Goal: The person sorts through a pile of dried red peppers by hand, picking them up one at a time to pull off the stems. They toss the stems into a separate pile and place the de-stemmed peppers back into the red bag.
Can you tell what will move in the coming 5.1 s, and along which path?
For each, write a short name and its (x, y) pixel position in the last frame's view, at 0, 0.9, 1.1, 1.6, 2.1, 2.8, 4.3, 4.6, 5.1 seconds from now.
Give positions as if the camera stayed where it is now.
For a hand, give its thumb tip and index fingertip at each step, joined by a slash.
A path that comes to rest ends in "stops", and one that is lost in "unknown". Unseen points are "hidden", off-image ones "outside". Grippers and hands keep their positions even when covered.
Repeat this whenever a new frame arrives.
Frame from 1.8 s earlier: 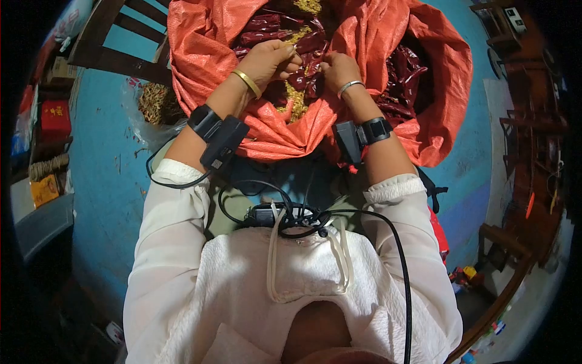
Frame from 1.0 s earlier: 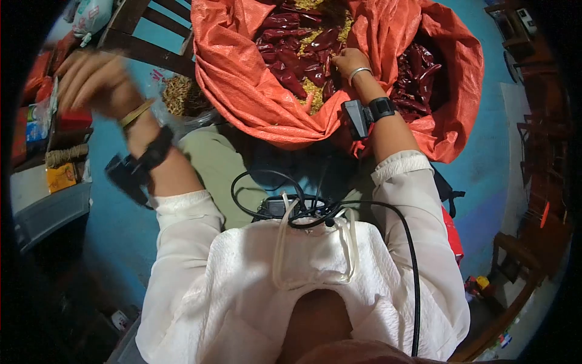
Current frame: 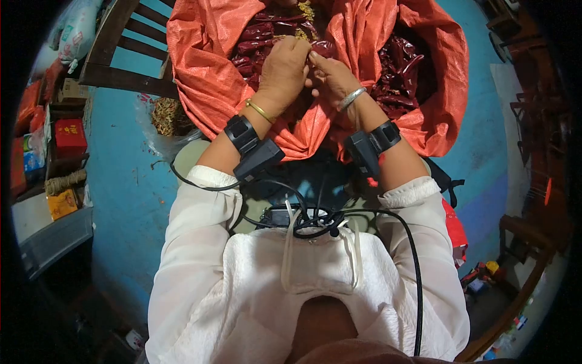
dried red pepper: hidden (306, 52) (306, 52) (306, 52) (307, 51) (311, 49) (398, 48) hidden hidden
left hand: (306, 63)/(307, 48) (304, 86)/(306, 75) (295, 82)/(298, 76) (277, 92)/(282, 78) (296, 81)/(295, 58) (307, 56)/(310, 52) (286, 69)/(280, 59) (281, 71)/(274, 62) (262, 80)/(262, 68)
right hand: (311, 54)/(308, 66) (389, 42)/(380, 42) (312, 84)/(313, 78) (316, 91)/(309, 78) (312, 66)/(312, 63) (311, 57)/(308, 53) (414, 49)/(404, 48) (310, 70)/(314, 57) (306, 68)/(314, 59)

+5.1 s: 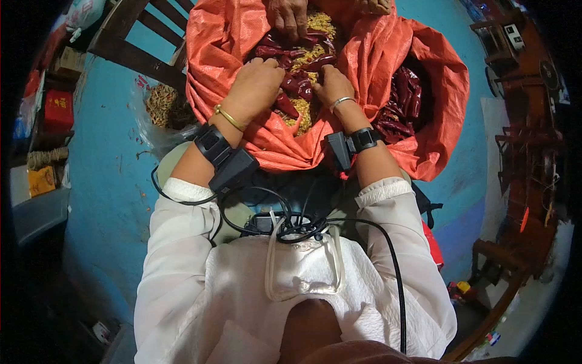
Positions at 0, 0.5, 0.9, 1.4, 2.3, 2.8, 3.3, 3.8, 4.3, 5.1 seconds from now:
dried red pepper: (320, 63) (321, 69) (314, 77) (323, 79) hidden hidden hidden hidden hidden hidden
dried red pepper: hidden hidden hidden hidden hidden hidden hidden (311, 71) (314, 67) (342, 69)
left hand: (277, 88)/(279, 76) (280, 90)/(281, 80) (295, 84)/(294, 73) (299, 82)/(302, 74) (287, 82)/(291, 74) (279, 86)/(283, 79) (276, 90)/(284, 79) (282, 90)/(284, 81) (300, 81)/(298, 73) (314, 93)/(317, 87)
right hand: (317, 82)/(325, 75) (320, 81)/(322, 79) (325, 82)/(320, 80) (335, 84)/(332, 77) (424, 85)/(411, 74) (308, 70)/(307, 61) (313, 68)/(315, 59) (326, 71)/(327, 67) (319, 73)/(324, 77) (338, 73)/(347, 89)

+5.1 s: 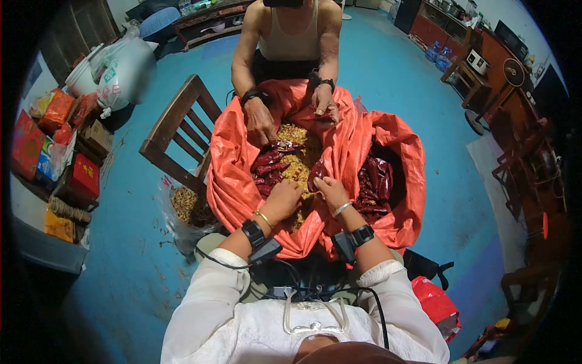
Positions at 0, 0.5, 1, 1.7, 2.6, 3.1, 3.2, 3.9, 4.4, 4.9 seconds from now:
dried red pepper: (316, 176) (317, 176) (382, 164) hidden hidden hidden hidden hidden hidden hidden
left hand: (300, 197)/(301, 192) (295, 195)/(295, 194) (298, 197)/(298, 194) (289, 190)/(289, 186) (273, 192)/(271, 188) (281, 202)/(284, 193) (279, 198)/(282, 188) (300, 198)/(300, 189) stops
right hand: (314, 179)/(322, 190) (313, 181)/(312, 180) (386, 163)/(379, 162) (307, 194)/(307, 184) (303, 191)/(308, 185) (309, 191)/(313, 190) (310, 188)/(314, 190) (354, 172)/(367, 161) (311, 175)/(313, 176) (383, 185)/(391, 185)

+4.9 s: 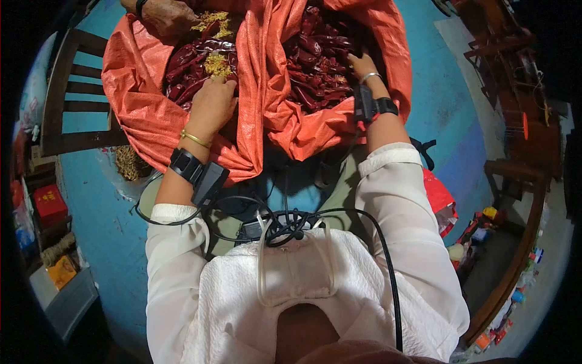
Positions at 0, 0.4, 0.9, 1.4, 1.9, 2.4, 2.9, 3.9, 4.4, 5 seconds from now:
dried red pepper: hidden hidden (234, 88) (235, 88) (236, 76) (236, 72) (265, 54) hidden hidden hidden
dried red pepper: hidden hidden hidden (199, 80) (201, 75) (217, 74) (233, 73) (219, 71) hidden hidden
left hand: (233, 98)/(232, 84) (223, 104)/(220, 94) (207, 105)/(205, 97) (198, 98)/(194, 87) (200, 80)/(197, 75) (216, 79)/(217, 77) (231, 75)/(233, 72) (220, 85)/(213, 76) (227, 87)/(218, 83) (228, 89)/(218, 86)
right hand: (345, 54)/(356, 53) (312, 44)/(323, 30) (241, 90)/(244, 85) (239, 96)/(250, 85) (234, 82)/(243, 81) (237, 77)/(240, 78) (273, 56)/(272, 61) (319, 65)/(336, 38) (314, 83)/(322, 56) (330, 51)/(347, 39)

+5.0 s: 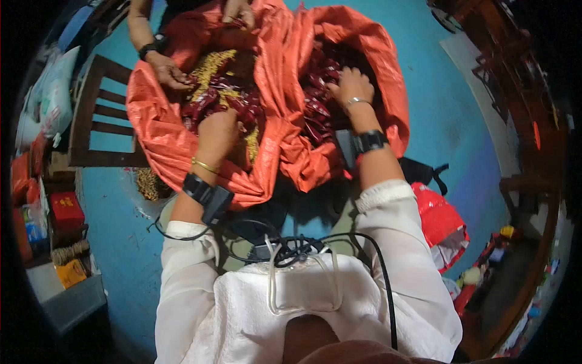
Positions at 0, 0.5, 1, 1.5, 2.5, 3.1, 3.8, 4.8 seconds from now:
dried red pepper: hidden hidden hidden hidden (261, 101) (300, 78) (310, 85) hidden
dried red pepper: hidden hidden hidden (213, 103) (240, 104) (254, 90) (247, 98) hidden
left hand: (239, 124)/(231, 120) (221, 125)/(214, 124) (209, 115)/(201, 98) (211, 115)/(203, 110) (227, 112)/(229, 121) (243, 104)/(249, 109) (229, 108)/(231, 110) (217, 133)/(214, 122)
right hand: (331, 85)/(346, 72) (234, 142)/(233, 132) (245, 134)/(249, 128) (228, 145)/(229, 135) (266, 112)/(273, 80) (302, 87)/(302, 85) (322, 75)/(318, 79) (243, 127)/(244, 115)

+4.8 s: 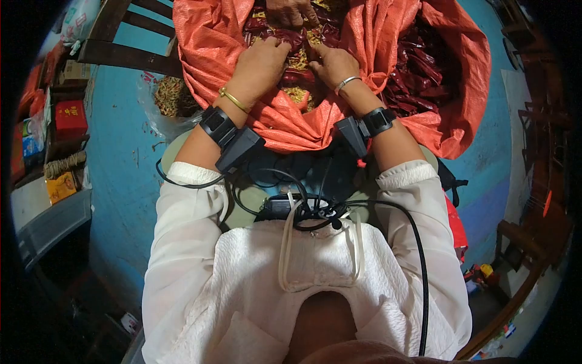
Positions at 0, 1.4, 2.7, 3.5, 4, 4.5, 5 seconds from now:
dried red pepper: hidden hidden hidden (284, 48) (295, 55) (309, 54) (315, 55)
left hand: (285, 59)/(285, 46) (299, 70)/(297, 57) (296, 68)/(290, 57) (237, 61)/(232, 46) (269, 34)/(265, 21) (288, 39)/(288, 25) (313, 56)/(312, 46)
right hand: (313, 63)/(318, 51) (325, 63)/(325, 56) (348, 59)/(347, 47) (300, 86)/(301, 74) (319, 65)/(322, 54) (328, 46)/(326, 51) (329, 47)/(321, 48)

